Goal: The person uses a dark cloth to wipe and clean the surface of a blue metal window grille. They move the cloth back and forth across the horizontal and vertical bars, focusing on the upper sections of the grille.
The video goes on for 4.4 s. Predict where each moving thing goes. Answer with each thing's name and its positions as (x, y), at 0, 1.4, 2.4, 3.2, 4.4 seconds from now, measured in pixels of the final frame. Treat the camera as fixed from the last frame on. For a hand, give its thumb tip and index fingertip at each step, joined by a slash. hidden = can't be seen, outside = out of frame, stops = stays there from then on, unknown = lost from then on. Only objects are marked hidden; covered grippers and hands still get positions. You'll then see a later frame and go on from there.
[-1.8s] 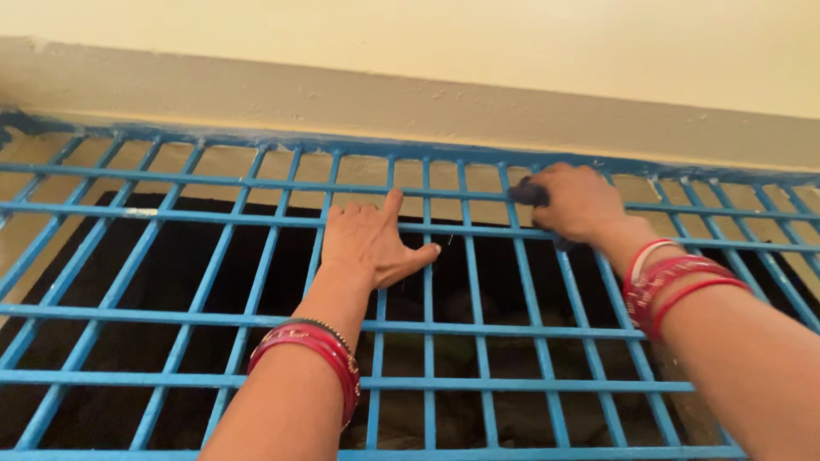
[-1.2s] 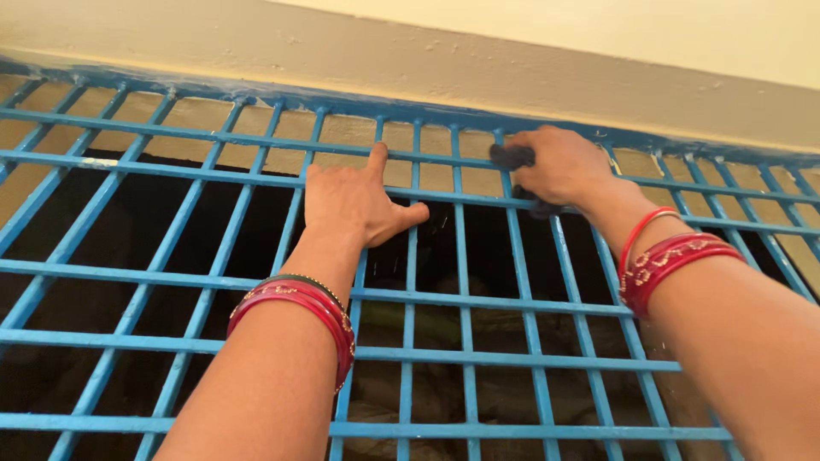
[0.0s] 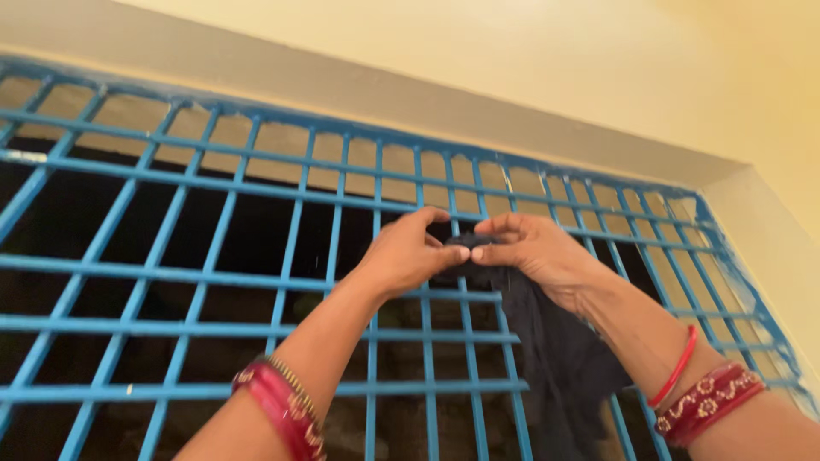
dark cloth: (545, 333) (577, 455) outside (588, 443) (494, 237)
left hand: (468, 252)/(449, 217) (559, 447)/(538, 446) (541, 369)/(537, 397) (548, 394)/(538, 371) (415, 284)/(403, 214)
right hand: (476, 255)/(473, 231) (579, 359)/(544, 371) (655, 403)/(612, 405) (663, 423)/(659, 414) (482, 255)/(485, 218)

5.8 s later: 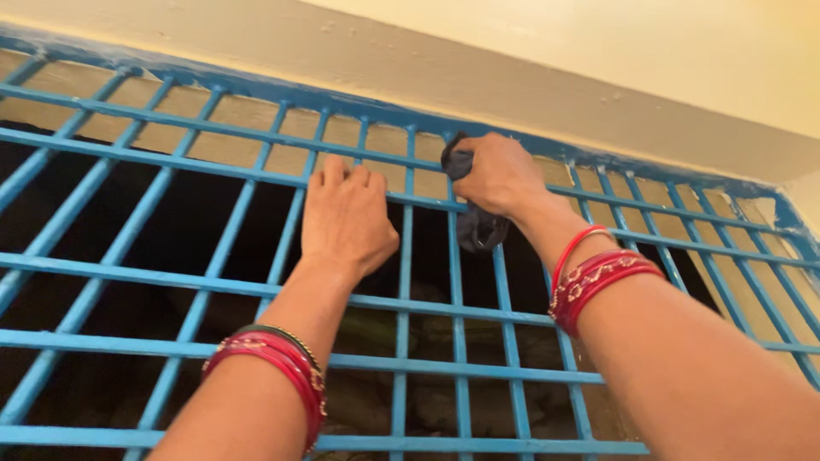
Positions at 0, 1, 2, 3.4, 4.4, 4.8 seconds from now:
dark cloth: (464, 173) (503, 167) (442, 160) (563, 212) (493, 207) (463, 189)
left hand: (373, 214)/(371, 196) (366, 212)/(359, 192) (371, 216)/(368, 196) (364, 207)/(363, 199) (359, 219)/(359, 194) (361, 235)/(356, 187)
right hand: (465, 191)/(455, 160) (515, 189)/(502, 164) (449, 181)/(435, 153) (536, 217)/(543, 205) (474, 216)/(481, 198) (446, 207)/(455, 184)

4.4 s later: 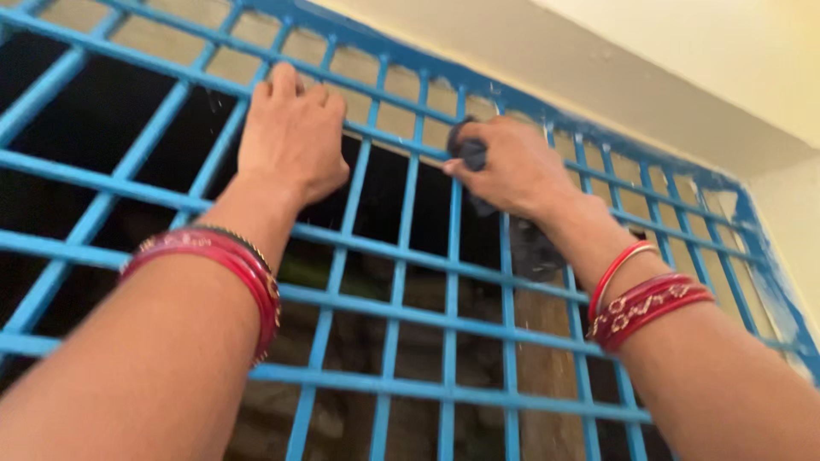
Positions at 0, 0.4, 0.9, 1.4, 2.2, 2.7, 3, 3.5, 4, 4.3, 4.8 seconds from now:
dark cloth: (470, 154) (441, 129) (532, 177) (519, 175) (534, 137) (490, 134) (603, 174) (558, 115) (545, 175) (540, 191) (598, 126)
left hand: (319, 143)/(323, 115) (321, 163)/(322, 107) (308, 164)/(290, 118) (314, 145)/(297, 113) (463, 144)/(437, 104) (462, 143)/(440, 112) (456, 141)/(435, 107) (443, 139)/(425, 106) (434, 145)/(422, 113) (450, 139)/(433, 113) (450, 138)/(432, 109)
right hand: (447, 160)/(458, 143) (419, 146)/(433, 123) (529, 194)/(525, 176) (525, 194)/(517, 169) (544, 169)/(527, 141) (506, 164)/(489, 131) (612, 202)/(594, 175) (539, 115)/(576, 101) (518, 133)/(515, 123) (483, 134)/(479, 115) (579, 139)/(621, 104)

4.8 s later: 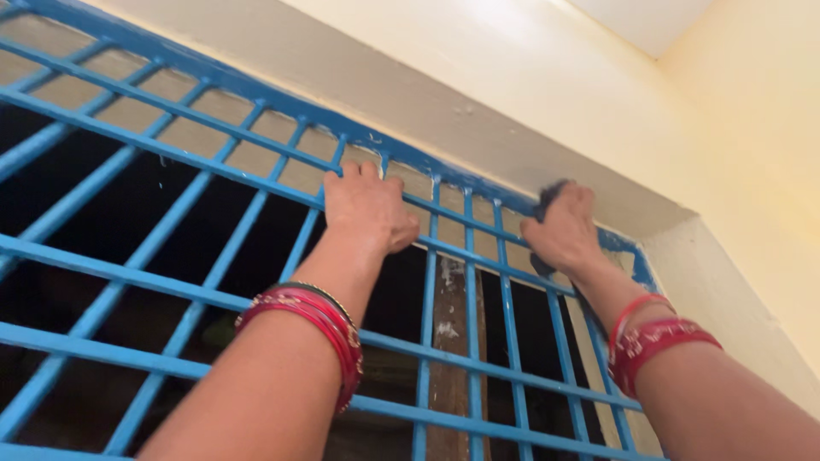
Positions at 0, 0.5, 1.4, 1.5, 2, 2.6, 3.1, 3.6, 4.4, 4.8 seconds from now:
dark cloth: (546, 207) (515, 230) (578, 275) (580, 277) (583, 239) (668, 339) (536, 268) (607, 294) (617, 353) (621, 257)
left hand: (403, 218)/(387, 189) (408, 217)/(394, 187) (458, 235)/(438, 205) (463, 237)/(444, 204) (504, 251)/(471, 222) (500, 252)/(471, 227) (500, 255)/(465, 228) (504, 252)/(469, 223) (504, 254)/(469, 226) (562, 299)/(531, 260)
right hand: (529, 219)/(565, 188) (528, 262)/(515, 228) (595, 309)/(570, 278) (603, 312)/(578, 285) (589, 264)/(578, 231) (640, 302)/(631, 275) (554, 312)/(536, 273) (618, 319)/(599, 281) (646, 386)/(607, 367) (632, 307)/(605, 263)

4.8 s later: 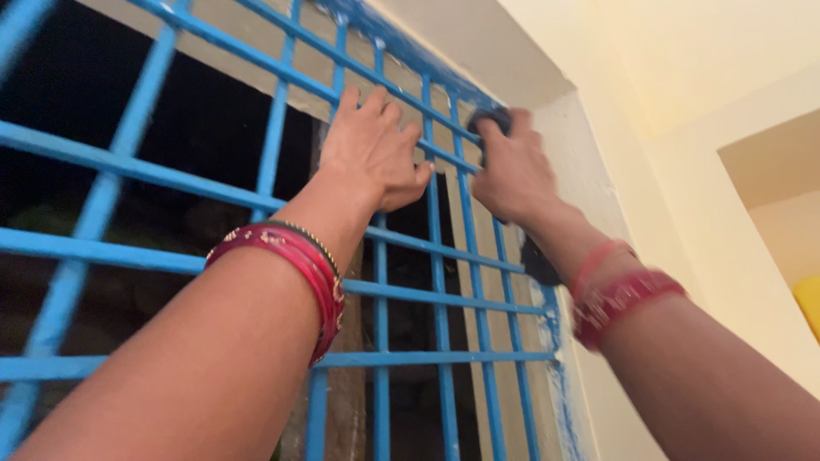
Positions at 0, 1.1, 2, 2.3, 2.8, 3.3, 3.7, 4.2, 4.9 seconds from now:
dark cloth: (489, 125) (541, 280) (513, 262) (532, 271) (540, 295) (512, 282) (505, 257) (525, 271) (548, 292)
left hand: (423, 162)/(401, 117) (424, 192)/(400, 131) (413, 192)/(392, 136) (410, 189)/(391, 130) (400, 179)/(393, 130) (406, 168)/(402, 138) (421, 157)/(411, 132) (416, 154)/(408, 132) (409, 163)/(411, 136)
right hand: (488, 178)/(474, 131) (505, 214)/(527, 191) (478, 209)/(501, 195) (480, 231)/(496, 238) (477, 238)/(472, 219) (457, 222)/(447, 205) (452, 203)/(435, 188) (459, 227)/(456, 228) (465, 231)/(478, 233)

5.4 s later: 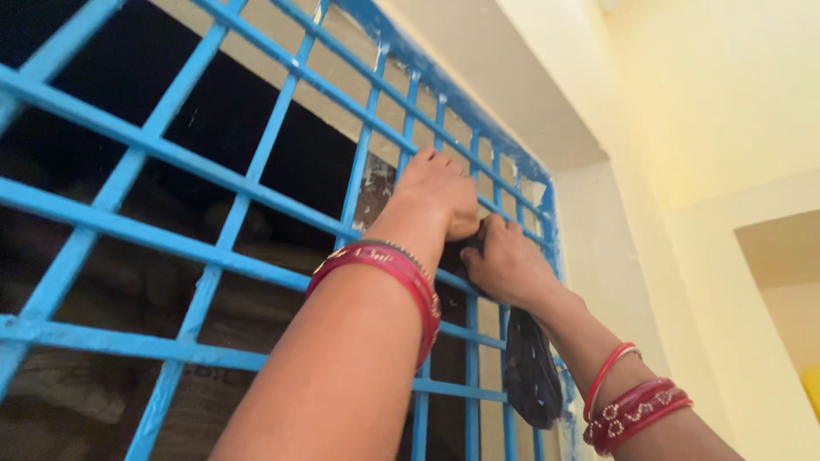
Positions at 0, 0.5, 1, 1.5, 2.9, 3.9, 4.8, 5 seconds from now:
dark cloth: (525, 346) (499, 292) (486, 223) (491, 304) (460, 243) (515, 235) (506, 223) (542, 250)
left hand: (459, 214)/(456, 193) (378, 167)/(369, 114) (365, 166)/(357, 127) (369, 174)/(362, 122) (395, 168)/(376, 127) (469, 221)/(478, 229) (501, 238)/(482, 188) (529, 256)/(512, 215)
right hand: (467, 253)/(490, 232) (474, 230)/(477, 213) (461, 172)/(467, 149) (439, 237)/(425, 223) (440, 195)/(430, 177) (485, 270)/(498, 212) (527, 196)/(500, 187) (565, 219)/(535, 209)

